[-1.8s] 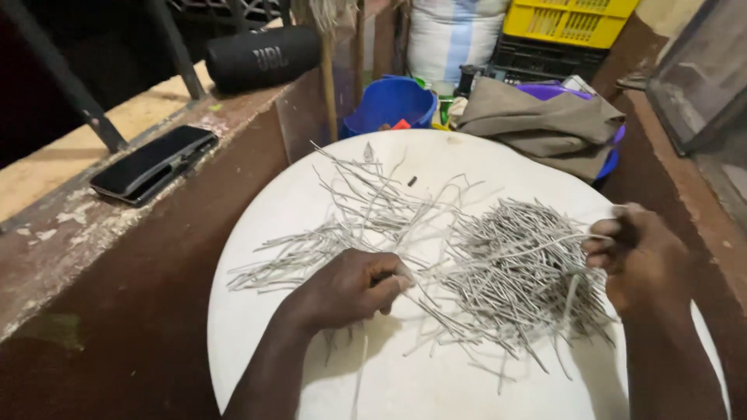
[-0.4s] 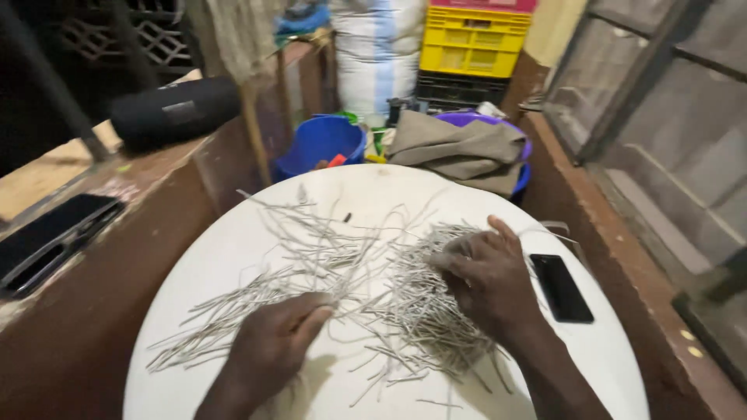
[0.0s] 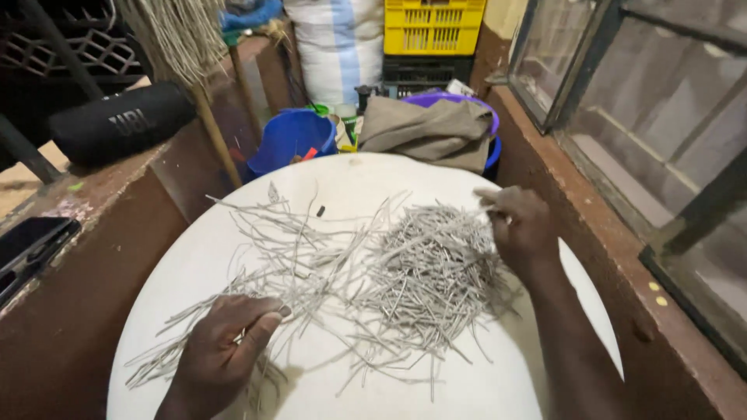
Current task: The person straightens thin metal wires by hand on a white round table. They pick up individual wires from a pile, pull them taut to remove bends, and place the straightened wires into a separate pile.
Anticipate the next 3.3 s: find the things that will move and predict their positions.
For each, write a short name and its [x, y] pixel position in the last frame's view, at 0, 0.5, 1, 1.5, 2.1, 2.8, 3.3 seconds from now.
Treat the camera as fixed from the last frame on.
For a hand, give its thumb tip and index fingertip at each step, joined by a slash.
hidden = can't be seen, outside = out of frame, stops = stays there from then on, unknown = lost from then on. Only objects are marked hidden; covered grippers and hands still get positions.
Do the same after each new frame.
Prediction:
long thin metal wire: [379, 239] [374, 239] [372, 248] [370, 241] [450, 198] [461, 281] [439, 262]
left hand: [272, 319]/[284, 310] [247, 310]/[253, 309] [242, 307]/[240, 328] [249, 298]/[239, 323] [278, 302]/[271, 296] [399, 289]/[426, 273] [399, 285]/[412, 265]
right hand: [490, 208]/[477, 192] [489, 222]/[480, 229] [502, 226]/[484, 243] [502, 225]/[483, 206] [564, 209]/[534, 189] [562, 266]/[509, 264] [516, 248]/[482, 219]

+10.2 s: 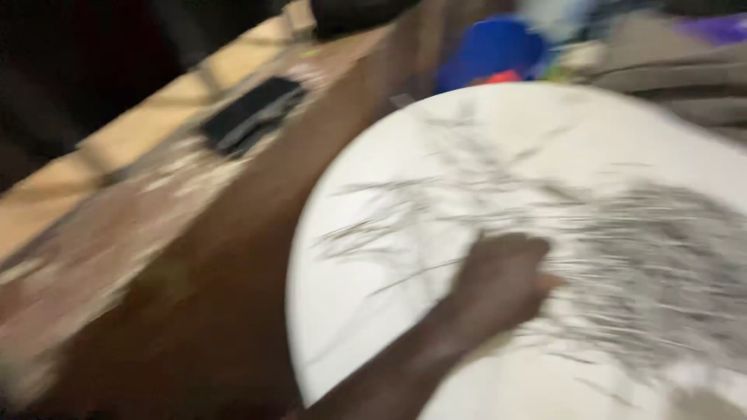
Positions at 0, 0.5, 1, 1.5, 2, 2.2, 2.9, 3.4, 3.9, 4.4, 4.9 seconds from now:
long thin metal wire: [560, 280] outside [660, 272] [570, 273] [550, 287] [564, 285] [558, 331] [556, 309] [608, 359] [560, 314] [593, 360]
left hand: [559, 286]/[547, 251] [669, 325]/[672, 290] [654, 265]/[643, 238] [573, 281]/[594, 305] [539, 297]/[577, 311] [549, 297]/[565, 276] [511, 343]/[536, 350] [496, 334]/[535, 312] [614, 371]/[634, 352] [542, 318]/[567, 287] [564, 347]/[573, 336]
right hand: outside outside [716, 307]/[697, 270] [592, 306]/[572, 278] [578, 322]/[559, 299] [600, 318]/[580, 293] [602, 362]/[567, 340] [612, 348]/[584, 323] [601, 374]/[615, 370] [620, 352]/[589, 334] [606, 370]/[583, 357]

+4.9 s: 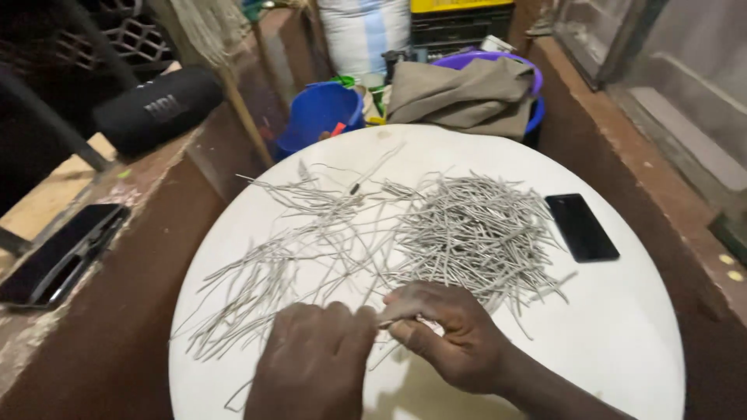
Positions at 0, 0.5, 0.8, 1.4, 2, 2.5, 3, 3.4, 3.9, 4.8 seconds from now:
long thin metal wire: [383, 323] [375, 312] [381, 308] [392, 302] [379, 309] [365, 315] [355, 344] [353, 333] [365, 336] [345, 347]
left hand: [357, 323]/[362, 313] [348, 329]/[369, 315] [368, 318]/[386, 302] [381, 316]/[385, 292] [367, 311]/[399, 322] [344, 319]/[354, 313] [337, 354]/[350, 343] [358, 344]/[360, 356] [348, 333]/[365, 315] [324, 334]/[355, 330]
right hand: [395, 326]/[383, 324] [406, 315]/[385, 347] [425, 296]/[398, 336] [420, 300]/[427, 321] [413, 303]/[413, 349] [388, 320]/[405, 354] [378, 346]/[404, 373] [370, 341]/[398, 368] [372, 343]/[404, 363] [349, 353]/[354, 389]

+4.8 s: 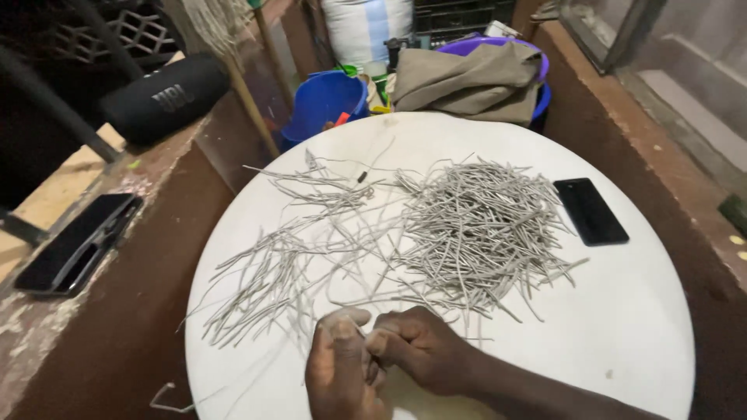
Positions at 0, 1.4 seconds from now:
long thin metal wire: [361, 334] [352, 321]
left hand: [340, 321]/[369, 317] [331, 333]/[333, 305]
right hand: [366, 339]/[371, 374] [376, 330]/[391, 363]

